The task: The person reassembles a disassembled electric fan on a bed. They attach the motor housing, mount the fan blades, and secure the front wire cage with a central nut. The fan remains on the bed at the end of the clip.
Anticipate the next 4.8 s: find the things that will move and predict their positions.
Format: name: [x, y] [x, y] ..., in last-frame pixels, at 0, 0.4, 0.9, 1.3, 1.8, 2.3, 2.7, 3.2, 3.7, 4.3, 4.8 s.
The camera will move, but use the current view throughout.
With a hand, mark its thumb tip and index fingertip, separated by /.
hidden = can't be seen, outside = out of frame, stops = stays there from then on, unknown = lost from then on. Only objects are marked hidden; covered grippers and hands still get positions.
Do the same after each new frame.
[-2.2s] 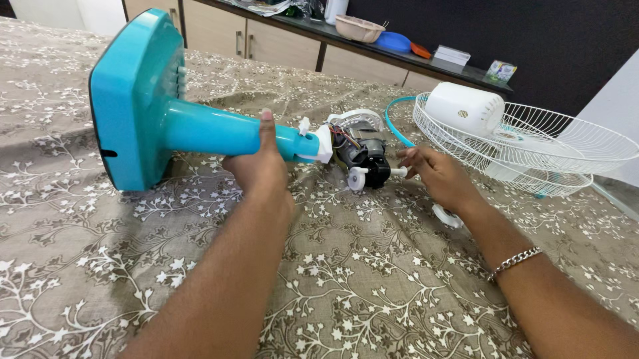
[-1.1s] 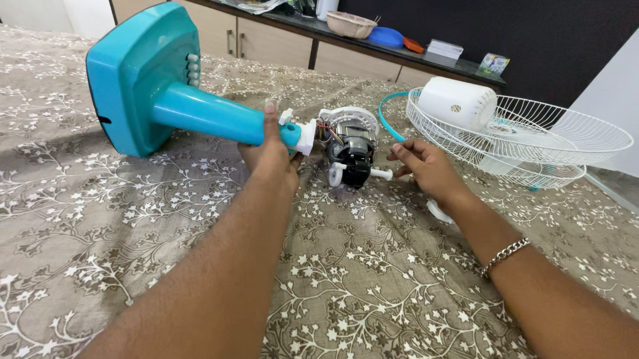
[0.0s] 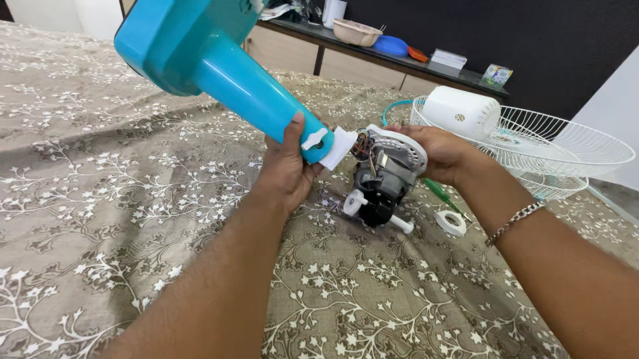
teal fan stand with motor: [245, 85] [240, 80] [229, 115] [227, 96] [222, 98] [218, 105] [220, 108] [218, 108] [217, 107] [219, 110] [223, 110]
left hand: [294, 114]/[299, 113] [293, 87]/[304, 96] [257, 95]/[276, 117] [263, 94]/[276, 107] [263, 89]/[281, 113] [259, 97]/[262, 118] [268, 109]/[228, 138] [355, 148]/[334, 125] [349, 145]/[347, 122] stops
right hand: [395, 130]/[380, 131] [428, 62]/[417, 62] [409, 105]/[403, 102] [398, 133]/[395, 122] [395, 128]/[393, 115] [380, 168]/[376, 160] [380, 172]/[376, 165] [434, 144]/[431, 134] [527, 161]/[546, 166] [525, 171]/[554, 169] [609, 171]/[609, 178]

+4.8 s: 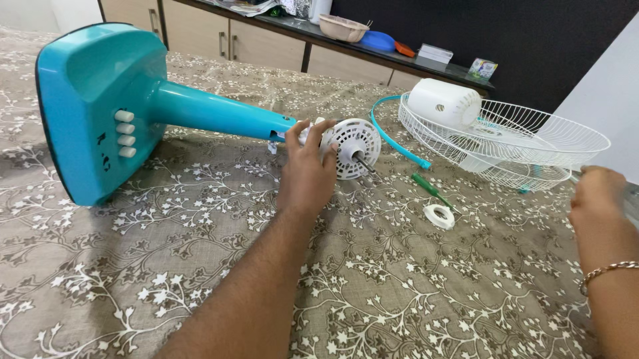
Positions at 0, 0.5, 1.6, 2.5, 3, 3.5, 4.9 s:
translucent white fan blade: [502, 148] [502, 148] [539, 139] [570, 131] [544, 122] [468, 97] [450, 93]
white wire fan grille: [508, 129] [508, 129] [519, 113] [515, 112] [469, 131] stops
right hand: [588, 163]/[588, 170] [603, 165]/[592, 168] [595, 141]/[602, 141] [597, 134]/[597, 134] [591, 85]/[586, 85] [473, 132]/[461, 130] [495, 105]/[480, 94]

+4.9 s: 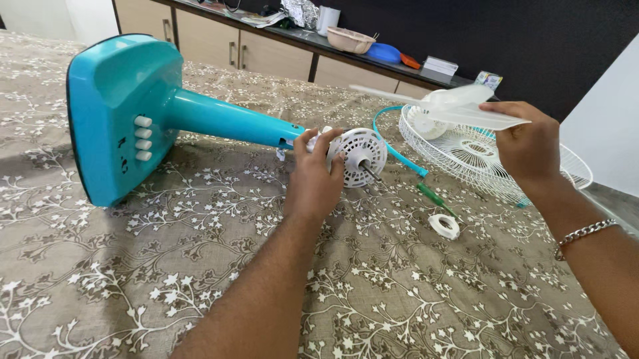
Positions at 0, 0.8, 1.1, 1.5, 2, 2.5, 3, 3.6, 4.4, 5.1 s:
white plastic motor housing cover: [431, 118] [431, 118] [431, 118] [431, 118] [438, 101] [449, 96] [453, 41] [452, 122] [464, 152] [447, 165]
translucent white fan blade: [457, 108] [545, 165] [515, 159] stops
left hand: [339, 158]/[338, 131] [334, 152]/[320, 133] [331, 141]/[320, 118] [365, 122]/[361, 104] [368, 100]/[358, 90] [358, 109]/[354, 98] [398, 112]/[360, 52] [399, 121]/[399, 87] [421, 139]/[424, 118] [293, 113]/[292, 149]
right hand: [501, 118]/[485, 107] [515, 166]/[499, 153] [467, 134]/[470, 131] [447, 116]/[469, 115] [445, 112]/[475, 101] [441, 107]/[474, 74] [529, 48]/[464, 52] [473, 138]/[418, 149] [500, 134]/[456, 141] [474, 142]/[456, 157]

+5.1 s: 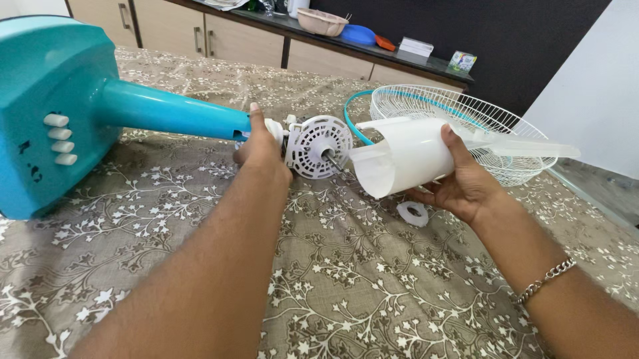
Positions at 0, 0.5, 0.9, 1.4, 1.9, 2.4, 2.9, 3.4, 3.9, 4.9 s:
teal fan stand with motor: [163, 112] [165, 108] [142, 75] [187, 65] [192, 73] [177, 68] [176, 65] [187, 52] [196, 48] [168, 58]
white plastic motor housing cover: [404, 156] [402, 164] [405, 155] [394, 142] [360, 157] [356, 154] [348, 158] [372, 157] [351, 143] [342, 160]
left hand: [253, 103]/[257, 142] [251, 105]/[252, 150] [228, 66]/[264, 88] [266, 88]/[289, 107] [271, 95]/[300, 127] [257, 86]/[299, 118] [249, 83]/[298, 102] [246, 43]/[299, 80] [249, 37]/[296, 84] [256, 32]/[265, 66]
right hand: [443, 129]/[428, 145] [440, 135]/[424, 146] [448, 133]/[423, 147] [432, 129]/[395, 132] [403, 130]/[375, 135] [396, 127]/[363, 139] [378, 127]/[343, 145] [377, 121]/[334, 160] [397, 109]/[352, 132] [349, 198]/[379, 121]

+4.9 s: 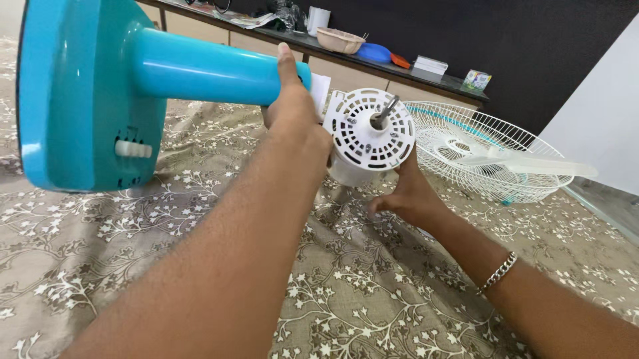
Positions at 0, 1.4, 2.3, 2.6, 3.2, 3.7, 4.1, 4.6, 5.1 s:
teal fan stand with motor: [200, 70] [204, 107] [199, 120] [204, 122] [199, 120] [200, 134] [199, 135] [205, 134] [191, 134]
white plastic motor housing cover: [357, 168] [358, 167] [357, 170] [358, 172] [358, 171] [357, 168] [354, 168] [359, 166] [365, 153]
left hand: [280, 45]/[286, 76] [335, 153]/[341, 107] [343, 160]/[337, 113] [347, 157]/[341, 113] [349, 157]/[346, 103] [353, 160]/[337, 102] [362, 162]/[350, 108] [375, 167]/[355, 89] [376, 144]/[351, 95]
right hand: [365, 204]/[395, 129] [362, 166]/[392, 120] [364, 170]/[396, 114] [367, 171]/[392, 120] [371, 166]/[394, 122] [371, 160]/[397, 114] [366, 162]/[408, 113] [352, 179]/[387, 133] [352, 165]/[388, 118]

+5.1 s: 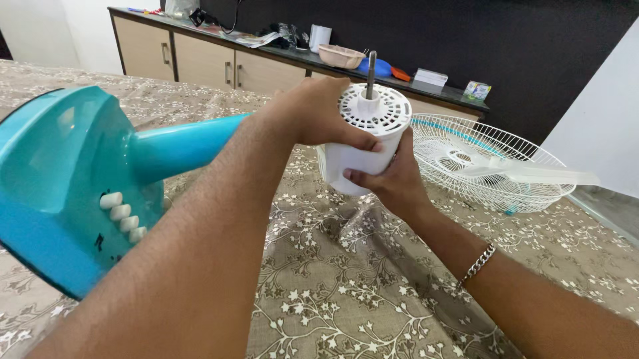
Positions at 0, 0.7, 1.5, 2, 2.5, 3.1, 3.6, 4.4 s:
teal fan stand with motor: [185, 147] [182, 150] [169, 145] [173, 150] [184, 145] [192, 129] [194, 119] [201, 93]
white plastic motor housing cover: [359, 160] [348, 170] [337, 172] [340, 169] [341, 172] [352, 169] stops
left hand: [370, 151]/[344, 102] [378, 153]/[347, 94] [366, 160]/[344, 126] [364, 158]/[334, 114] [366, 160]/[342, 106] [349, 113]/[329, 101] [331, 115]/[320, 136] [334, 128]/[293, 125]
right hand: [347, 173]/[382, 124] [343, 186]/[370, 149] [334, 184]/[362, 136] [336, 193]/[379, 117] [339, 186]/[382, 123] [341, 184]/[391, 126] [338, 183]/[393, 127] [337, 182]/[394, 130]

